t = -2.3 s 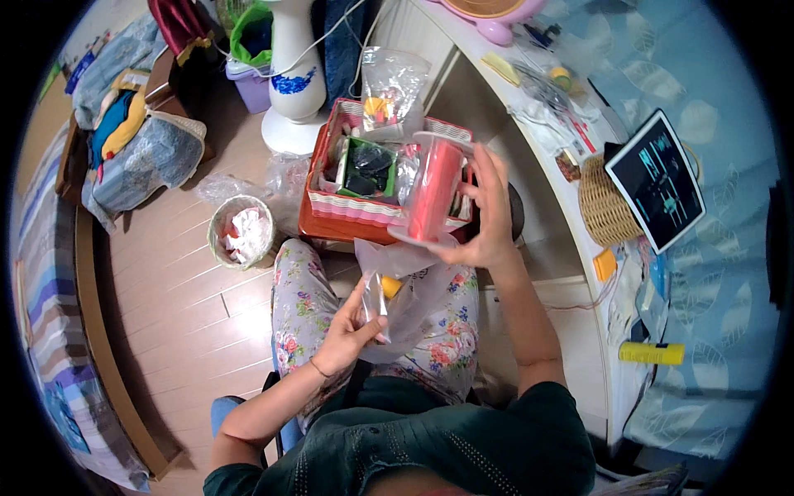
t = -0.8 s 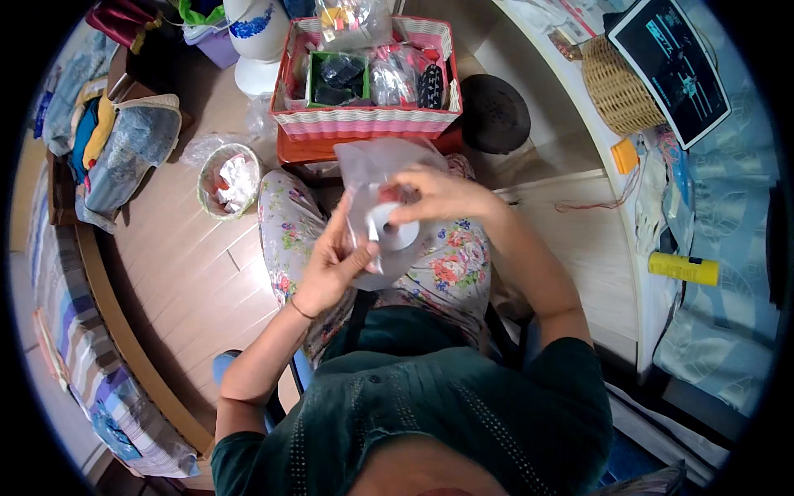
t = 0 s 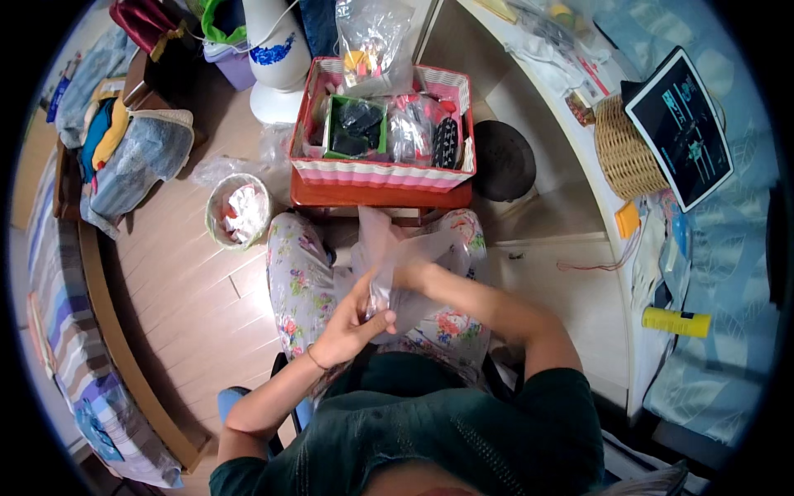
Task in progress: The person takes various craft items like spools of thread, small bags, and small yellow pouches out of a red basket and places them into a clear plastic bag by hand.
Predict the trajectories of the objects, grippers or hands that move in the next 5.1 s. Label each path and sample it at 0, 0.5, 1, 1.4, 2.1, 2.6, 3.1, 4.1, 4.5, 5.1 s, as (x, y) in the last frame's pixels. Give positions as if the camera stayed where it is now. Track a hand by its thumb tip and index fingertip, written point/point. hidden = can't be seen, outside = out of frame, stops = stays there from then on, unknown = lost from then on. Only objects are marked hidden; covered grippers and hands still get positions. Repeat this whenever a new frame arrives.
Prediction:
large spool of red thread: (395, 252) (384, 232) (382, 221) (380, 219) (374, 212) (377, 209) (377, 215) (402, 273) (392, 259) (377, 239)
frosted plastic bag: (399, 270) (386, 251) (382, 237) (381, 238) (375, 233) (376, 230) (379, 236) (401, 284) (378, 310) (377, 261)
small clear bag of black items: (408, 134) (408, 134) (408, 138) (408, 137) (402, 126) (394, 127) (414, 111) (438, 191) (380, 273) (386, 115)
left hand: (395, 313)/(385, 265) (381, 307)/(385, 283) (370, 300)/(376, 275) (367, 298)/(374, 275) (366, 296)/(373, 271) (366, 286)/(373, 265) (369, 298)/(371, 266) (383, 308)/(384, 274) (373, 293)/(372, 293) (374, 292)/(376, 278)
right hand: (375, 284)/(374, 277) (439, 129)/(431, 121) (419, 125)/(427, 124) (415, 125)/(419, 126) (380, 149)/(388, 155) (410, 105)/(403, 113) (452, 82)/(436, 86) (494, 140)/(470, 150) (411, 230)/(391, 239) (386, 126)/(384, 125)

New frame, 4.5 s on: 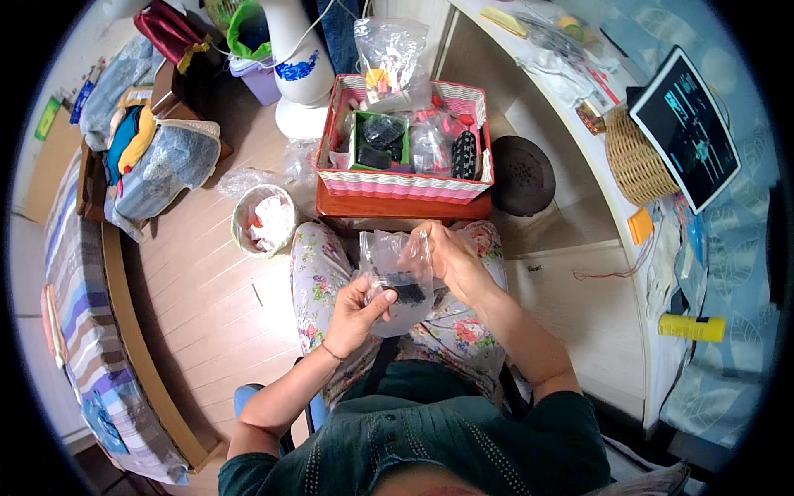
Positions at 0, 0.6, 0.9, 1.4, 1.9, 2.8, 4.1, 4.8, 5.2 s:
large spool of red thread: (412, 264) (398, 245) (397, 241) (400, 245) (401, 249) (398, 234) (386, 230) stops
frosted plastic bag: (397, 312) (397, 266) (395, 258) (399, 263) (403, 269) (400, 249) (402, 258) (387, 254) (385, 250)
small clear bag of black items: (399, 275) (407, 130) (392, 135) (388, 134) (394, 104) (503, 5) (495, 2) stops
green box: (380, 141) (380, 141) (380, 141) (381, 143) (390, 122) (492, 11) stops
clear bag of yellow and pink items: (392, 68) (392, 68) (392, 68) (392, 68) (392, 68) (392, 68) (392, 68) (368, 128) (445, 98)
left hand: (393, 296)/(392, 296) (394, 295)/(396, 282) (393, 299)/(397, 285) (393, 301)/(397, 285) (399, 300)/(404, 286) (378, 288)/(384, 276) (392, 301)/(379, 256) (397, 306)/(388, 262) (396, 304)/(388, 262)
right hand: (430, 235)/(411, 244) (407, 140)/(406, 139) (409, 138)/(422, 141) (408, 151)/(414, 146) (424, 121)/(431, 121) (518, 14)/(524, 24) (430, 233)/(428, 215) (364, 96)/(361, 92) (461, 64)/(467, 59)

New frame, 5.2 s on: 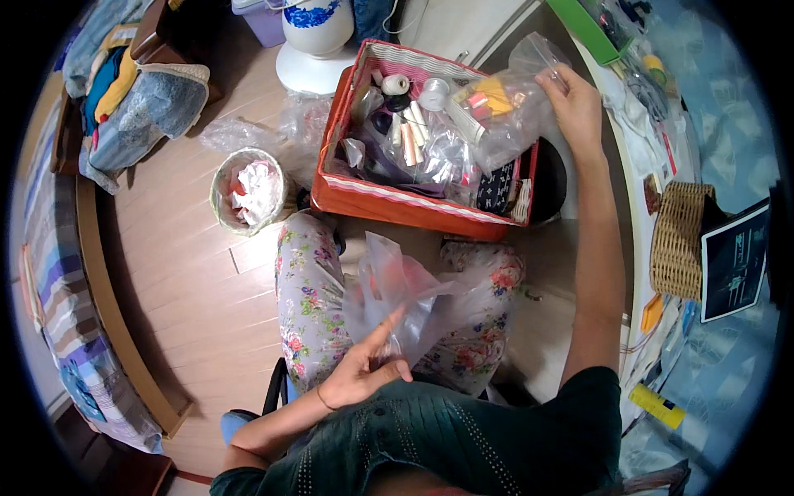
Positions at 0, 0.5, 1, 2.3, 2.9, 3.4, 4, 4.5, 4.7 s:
large spool of red thread: (403, 274) (405, 276) (407, 277) (397, 284) (402, 292) hidden hidden hidden hidden
frosted plastic bag: (399, 298) (401, 300) (403, 303) (398, 309) (405, 314) (407, 327) (361, 322) (373, 349) (369, 354)
clear bag of yellow and pink items: (501, 107) (498, 121) (471, 136) (487, 142) stops
clear bag of pastel tubes: (424, 143) (424, 143) (424, 143) (410, 136) (467, 128) (480, 181) (406, 349) (434, 417) (431, 414)
peach lip balm tube: (408, 143) (408, 143) (408, 143) hidden (464, 130) hidden hidden hidden (423, 418)
left hand: (405, 366)/(400, 310) (406, 367)/(399, 310) (408, 369)/(403, 312) (408, 371)/(404, 314) (412, 371)/(411, 315) (406, 368)/(404, 318) (401, 386)/(398, 360) (414, 406)/(416, 382) (405, 396)/(416, 376)
right hand: (540, 78)/(547, 71) (542, 88)/(540, 86) (494, 106)/(497, 110) (410, 157)/(416, 134) (496, 117)/(483, 111) (548, 181)/(528, 167) (526, 356)/(489, 308) (495, 391)/(514, 389) (527, 355)/(519, 328)

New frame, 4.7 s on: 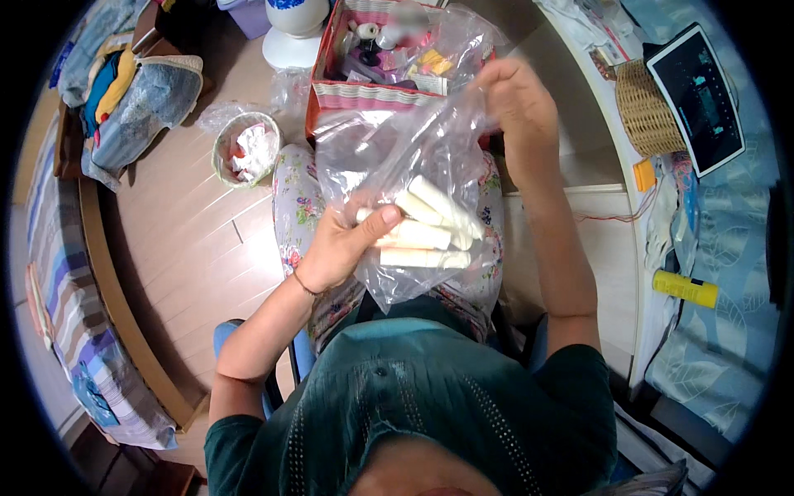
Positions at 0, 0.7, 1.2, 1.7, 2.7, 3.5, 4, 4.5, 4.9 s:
frosted plastic bag: (354, 167) (321, 173) (321, 183) (292, 135) (404, 195) (409, 197) (413, 184) (407, 196) (416, 244)
clear bag of pastel tubes: (419, 205) (403, 178) (405, 188) (418, 172) (444, 232) (450, 191) (435, 219) (420, 214) (424, 204)
peach lip balm tube: (422, 258) (404, 214) (406, 223) (400, 236) hidden hidden hidden hidden hidden
left hand: (393, 209)/(405, 204) (331, 176)/(391, 174) (327, 181)/(390, 178) (325, 179)/(356, 155) (398, 232)/(420, 247) (409, 239)/(411, 233) (413, 235)/(415, 226) (403, 227)/(389, 232) (389, 208)/(383, 217)
right hand: (484, 92)/(476, 92) (435, 242)/(424, 232) (444, 247)/(437, 233) (471, 227)/(473, 198) (521, 192)/(508, 168) (489, 171)/(486, 165) (451, 198)/(451, 197) (405, 250)/(412, 246) (448, 190)/(468, 197)

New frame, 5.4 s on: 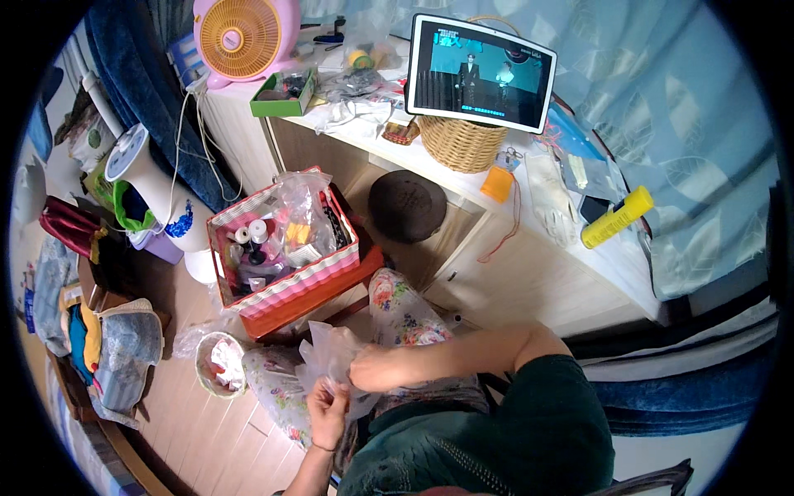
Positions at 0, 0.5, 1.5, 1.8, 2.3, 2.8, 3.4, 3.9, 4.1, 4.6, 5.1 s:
frosted plastic bag: (323, 357) (325, 351) (304, 355) (304, 356) (298, 350) (315, 353) (293, 351) (291, 361) (291, 359) (284, 357) (285, 378)
clear bag of pastel tubes: (342, 372) (347, 368) (371, 387) (376, 400) (360, 396) (372, 420) (356, 399) (372, 407) (377, 399) (361, 377) (366, 300)
peach lip balm tube: hidden hidden (340, 379) (329, 382) (319, 386) (310, 398) (322, 383) (331, 391) (320, 379) (321, 383) (277, 382)
peach tube cap: hidden hidden (353, 385) (353, 386) (353, 388) (323, 384) (347, 382) (342, 388) hidden hidden hidden
left hand: (348, 385)/(347, 392) (357, 385)/(355, 395) (320, 386)/(310, 366) (330, 388)/(330, 379) (285, 380)/(300, 373) (294, 380)/(310, 375) (291, 382)/(298, 374) (325, 396)/(322, 387) (320, 385)/(315, 372) (305, 379)/(300, 362) (297, 371)/(305, 359)
right hand: (362, 379)/(357, 372) (337, 374)/(340, 372) (335, 370)/(337, 388) (336, 387)/(341, 390) (341, 359)/(332, 391) (307, 402)/(294, 387) (340, 406)/(317, 366) (328, 414)/(323, 370) (323, 384)/(327, 360) (339, 382)/(323, 336) (274, 322)/(268, 321)

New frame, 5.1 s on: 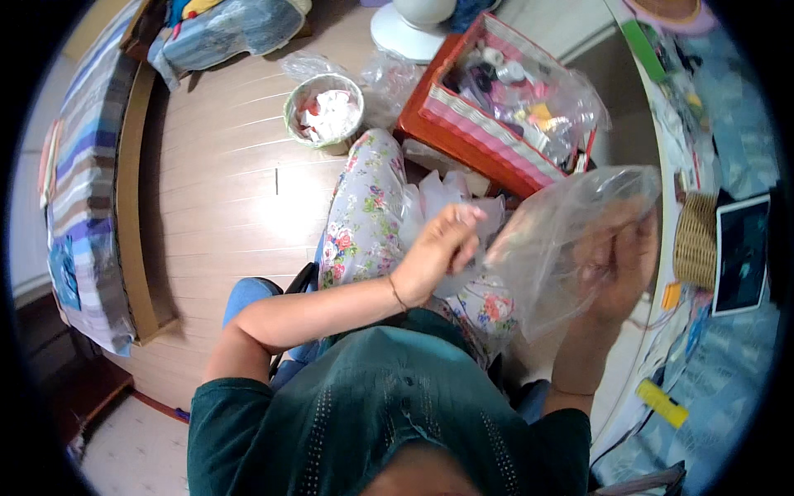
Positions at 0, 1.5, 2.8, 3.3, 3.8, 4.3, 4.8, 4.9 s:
frosted plastic bag: (447, 211) (491, 209) (495, 225) (493, 256) (531, 294) (525, 310) (510, 294) (509, 282)
clear bag of pastel tubes: (564, 242) (334, 110) stops
spool of clear white thread: (511, 72) (511, 72) (645, 242) (558, 283) (553, 234) (571, 259) (605, 272) (598, 269)
left hand: (474, 223)/(486, 220) (464, 205)/(471, 217) (487, 243)/(493, 234) (508, 257)/(511, 224) (525, 204)/(542, 223) (519, 203)/(550, 244) (493, 198)/(527, 239) (501, 220)/(517, 230)
right hand: (617, 219)/(608, 206) (526, 240)/(528, 234) (601, 269)/(656, 215) (535, 312)/(571, 248) (581, 318)/(621, 229) (599, 305)/(588, 221) (629, 280)/(583, 226) (629, 269)/(573, 223)

